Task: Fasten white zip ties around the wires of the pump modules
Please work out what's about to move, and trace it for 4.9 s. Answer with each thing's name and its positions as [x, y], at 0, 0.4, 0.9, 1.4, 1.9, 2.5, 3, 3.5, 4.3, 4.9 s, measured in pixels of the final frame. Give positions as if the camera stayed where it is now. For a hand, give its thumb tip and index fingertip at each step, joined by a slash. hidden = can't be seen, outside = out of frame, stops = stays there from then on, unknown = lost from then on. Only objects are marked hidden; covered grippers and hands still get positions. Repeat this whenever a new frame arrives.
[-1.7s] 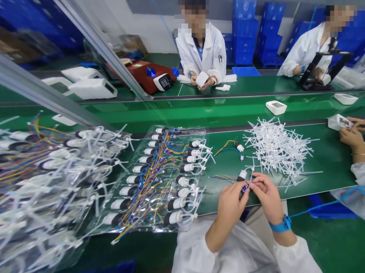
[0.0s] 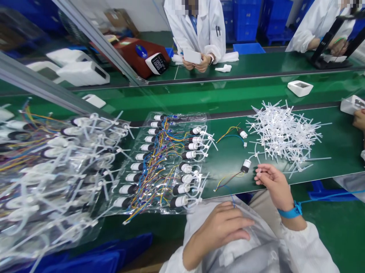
left hand: [250, 239]/[252, 223] [246, 183]/[249, 169] [248, 176]/[247, 173] [247, 176]/[246, 173] [246, 176]/[248, 174] [247, 177]/[249, 173] [245, 177]/[248, 173] [245, 178]/[249, 175] [245, 178]/[246, 176] [244, 178]/[247, 176]
right hand: [257, 172]/[257, 167] [258, 168]/[262, 160] [253, 169]/[255, 170] [251, 170]/[255, 170] [249, 173]/[254, 172] [248, 174]/[251, 171] [249, 173]/[250, 175] [248, 174]/[248, 176] stops

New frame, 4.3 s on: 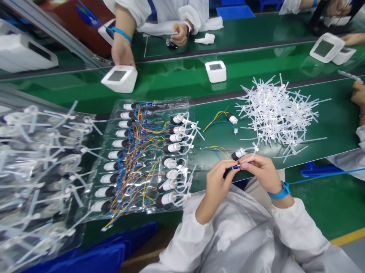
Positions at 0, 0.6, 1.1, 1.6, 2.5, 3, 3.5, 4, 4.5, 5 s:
black and white pump module with wires: [238, 155] [238, 155] [239, 154] [241, 153] [235, 214] [150, 108] [177, 108] [179, 107] [172, 108] [176, 111]
white cross-shaped zip tie: [255, 149] [255, 149] [254, 144] [253, 147] [259, 173] [187, 100] [193, 107] [190, 108] [184, 105] [187, 108]
left hand: [237, 168]/[238, 166] [236, 168]/[238, 166] [243, 170]/[240, 166] [244, 161]/[242, 147] [257, 252]/[245, 215] [168, 115]/[164, 112] [182, 115]/[184, 112] [180, 113]/[188, 105] [176, 109]/[181, 111] [174, 110]/[178, 114]
right hand: [240, 165]/[241, 166] [238, 164]/[239, 168] [246, 156]/[243, 163] [247, 153]/[246, 149] [256, 159]/[253, 155] [252, 162]/[245, 159] [250, 160]/[242, 159] stops

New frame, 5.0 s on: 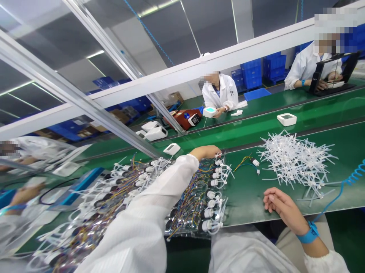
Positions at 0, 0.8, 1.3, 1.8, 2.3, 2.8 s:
left hand: [217, 157]/[218, 159] [220, 158]/[221, 154] [216, 158]/[219, 156] [219, 157]/[222, 154] [227, 160]/[230, 153] [247, 271]/[253, 267]
right hand: [269, 195]/[264, 195] [269, 196]/[264, 196] [269, 195]/[263, 196] [270, 196]/[264, 196] [269, 194]/[264, 196] [253, 177]/[248, 174]

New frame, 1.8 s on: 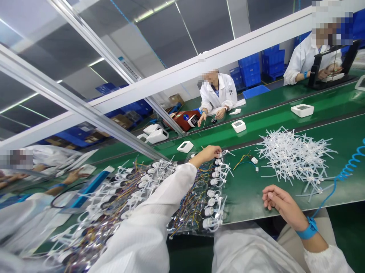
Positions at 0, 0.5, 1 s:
left hand: [218, 157]/[221, 153] [224, 159]/[227, 152] [247, 266]/[254, 262]
right hand: [268, 193]/[263, 193] [267, 191]/[263, 193] [251, 175]/[246, 172]

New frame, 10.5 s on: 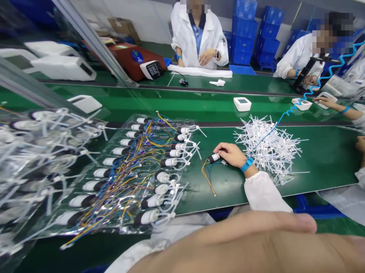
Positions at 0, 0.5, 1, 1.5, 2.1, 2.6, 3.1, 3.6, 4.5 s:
white cross-shaped zip tie: hidden hidden hidden hidden [248, 166] [250, 167] [246, 167] [244, 172] [231, 174]
right hand: [219, 153]/[214, 154] [219, 153]/[214, 154] [219, 153]/[214, 153] [241, 153]/[236, 153] [253, 169]/[247, 167] [249, 170]/[247, 163] [247, 170]/[245, 164] [244, 175]/[240, 173] [242, 184]/[236, 184]

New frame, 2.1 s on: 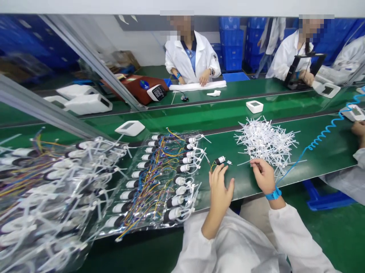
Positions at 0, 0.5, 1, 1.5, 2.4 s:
white cross-shaped zip tie: [250, 162] [252, 163] [249, 163] [247, 167] [236, 170]
left hand: [230, 178]/[228, 167] [232, 182]/[236, 176] [229, 184]/[235, 180] [230, 184]/[235, 175] [229, 181]/[231, 172]
right hand: [254, 164]/[249, 163] [251, 165]/[249, 160] [250, 166]/[248, 161] [246, 170]/[243, 168] [247, 178]/[241, 178]

